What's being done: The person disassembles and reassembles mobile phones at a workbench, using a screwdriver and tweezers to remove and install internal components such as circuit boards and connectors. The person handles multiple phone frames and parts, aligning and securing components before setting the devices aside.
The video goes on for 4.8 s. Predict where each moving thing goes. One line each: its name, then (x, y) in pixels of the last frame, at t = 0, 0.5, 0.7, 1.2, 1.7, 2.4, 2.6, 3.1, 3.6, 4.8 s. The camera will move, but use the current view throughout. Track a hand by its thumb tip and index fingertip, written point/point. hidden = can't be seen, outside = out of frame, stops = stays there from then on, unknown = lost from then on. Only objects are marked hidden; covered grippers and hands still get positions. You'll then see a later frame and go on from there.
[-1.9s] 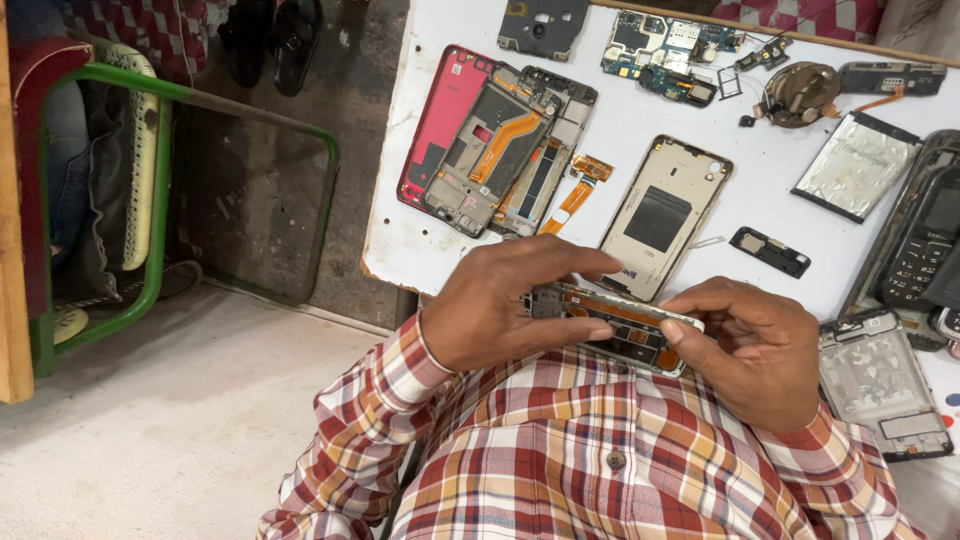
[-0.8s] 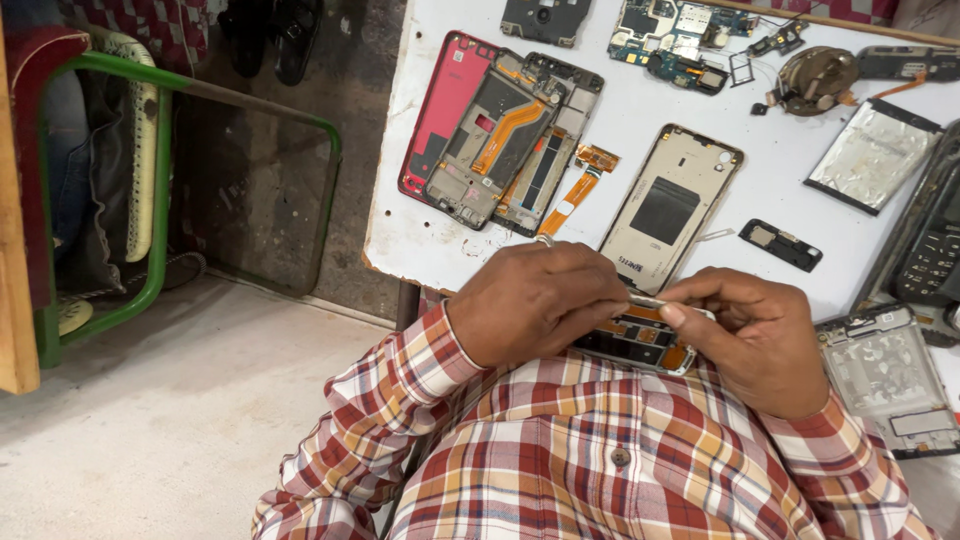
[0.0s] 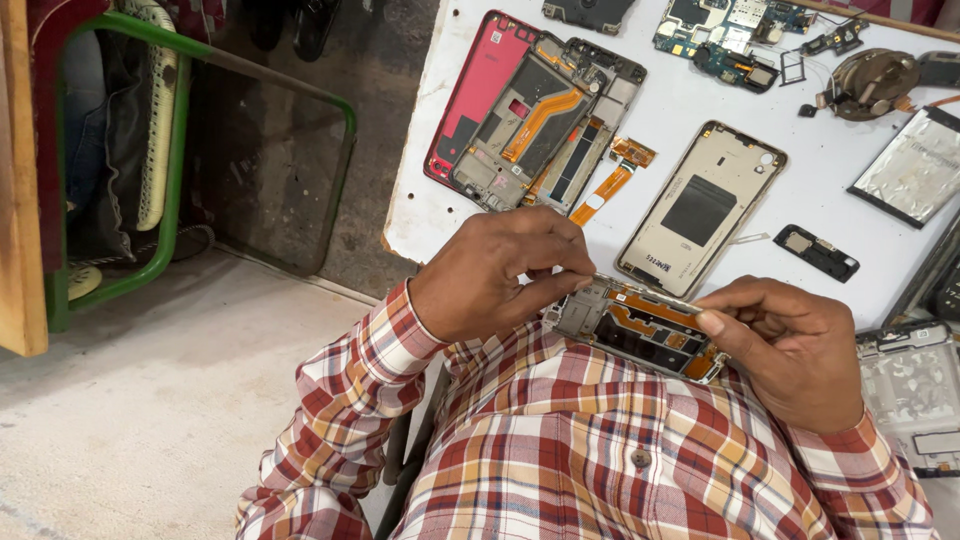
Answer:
white-edged phone frame with orange flex cables: (636, 326) (635, 325) (636, 323) (635, 319) (641, 314) (654, 238) (646, 218) (641, 207) (655, 214) (667, 247)
left hand: (580, 284)/(587, 271) (576, 283)/(575, 275) (577, 274)/(578, 267) (574, 292)/(585, 255) (568, 248)/(572, 225) (604, 234)/(607, 185) (635, 274)/(606, 159) (643, 302)/(587, 149) (652, 308)/(611, 150) (666, 332)/(654, 189)
right hand: (708, 320)/(700, 308) (707, 321)/(700, 306) (707, 319)/(703, 306) (715, 317)/(705, 304) (718, 313)/(712, 302) (675, 310)/(675, 300) (672, 287)/(671, 277) (677, 272)/(666, 267) (677, 272)/(681, 267) (764, 238)/(768, 220)

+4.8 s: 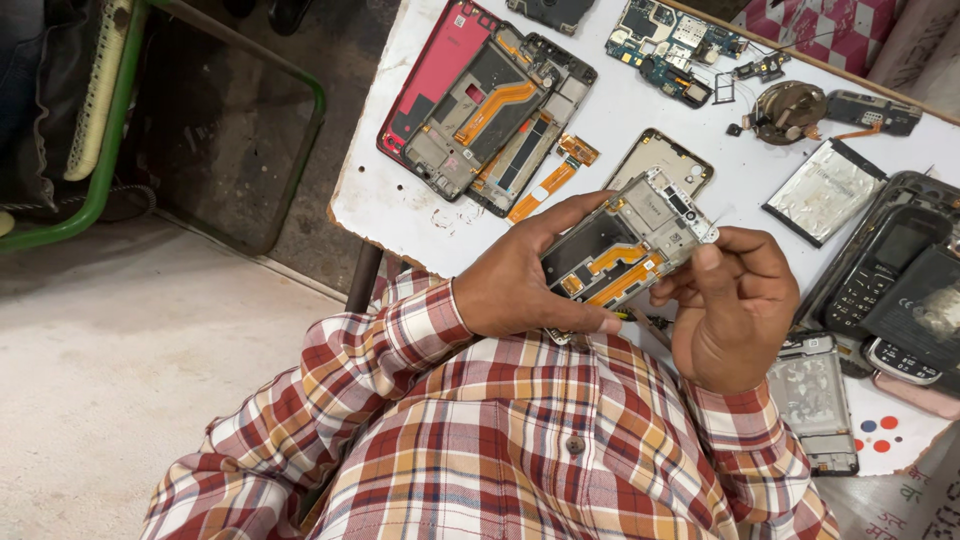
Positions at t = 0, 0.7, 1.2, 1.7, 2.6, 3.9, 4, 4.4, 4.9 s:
white-edged phone frame with orange flex cables: (621, 252) (614, 247) (619, 259) (609, 265) (610, 274) (624, 280) (623, 280) (622, 271) (616, 240)
left hand: (611, 330)/(614, 195) (610, 324)/(602, 188) (606, 343)/(623, 208) (611, 328)/(608, 206) (625, 328)/(615, 220) (628, 347)/(623, 221) (627, 345)/(621, 221) (632, 332)/(625, 218) (598, 223)/(614, 181)
right hand: (709, 253)/(714, 237) (658, 269)/(656, 274) (675, 280)/(705, 222) (665, 282)/(682, 232) (712, 268)/(705, 261) (716, 251)/(706, 258) (709, 253)/(700, 258) (716, 247)/(684, 244) (649, 281)/(637, 254)

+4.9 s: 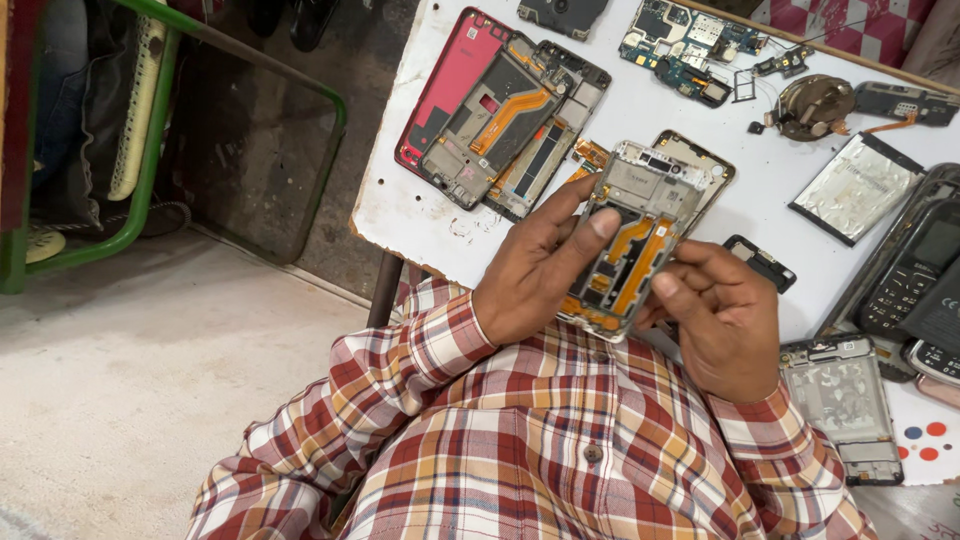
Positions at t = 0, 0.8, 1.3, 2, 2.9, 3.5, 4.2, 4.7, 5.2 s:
white-edged phone frame with orange flex cables: (630, 240) (642, 248) (632, 235) (627, 243) (635, 251) (640, 266) (653, 282) (655, 283) (671, 257)
left hand: (607, 226)/(625, 181) (593, 227)/(630, 199) (592, 225)/(612, 188) (585, 219)/(605, 190) (597, 222)/(612, 189) (606, 242)/(620, 206) (616, 250)/(648, 232) (620, 257)/(649, 241) (625, 241)/(649, 210)
right hand: (666, 281)/(654, 253) (710, 258)/(709, 222) (672, 270)/(674, 263) (702, 265)/(674, 256) (696, 265)/(696, 257) (729, 254)/(739, 255) (763, 247)/(765, 259) (769, 246)/(769, 264) (802, 246)/(786, 195)

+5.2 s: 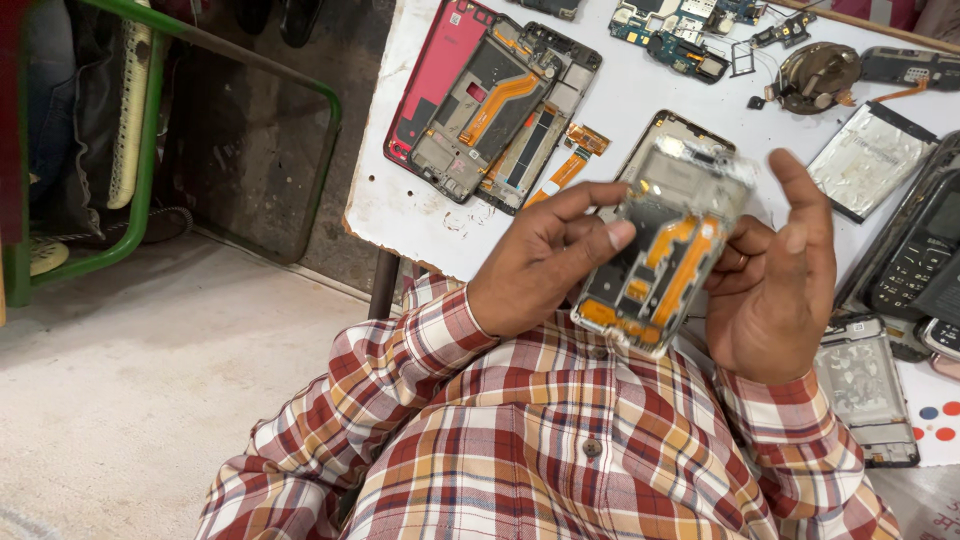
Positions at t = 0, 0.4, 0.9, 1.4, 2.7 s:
white-edged phone frame with orange flex cables: (663, 245) (631, 174) (648, 188) (655, 198) (584, 221)
left hand: (615, 231)/(640, 197) (588, 188)/(588, 137) (613, 218)/(600, 149) (618, 230)/(611, 166) (555, 220)/(582, 182)
right hand: (798, 228)/(782, 175) (652, 294)/(676, 282) (635, 292)/(651, 281) (626, 300)/(638, 291) (669, 233)/(695, 176)

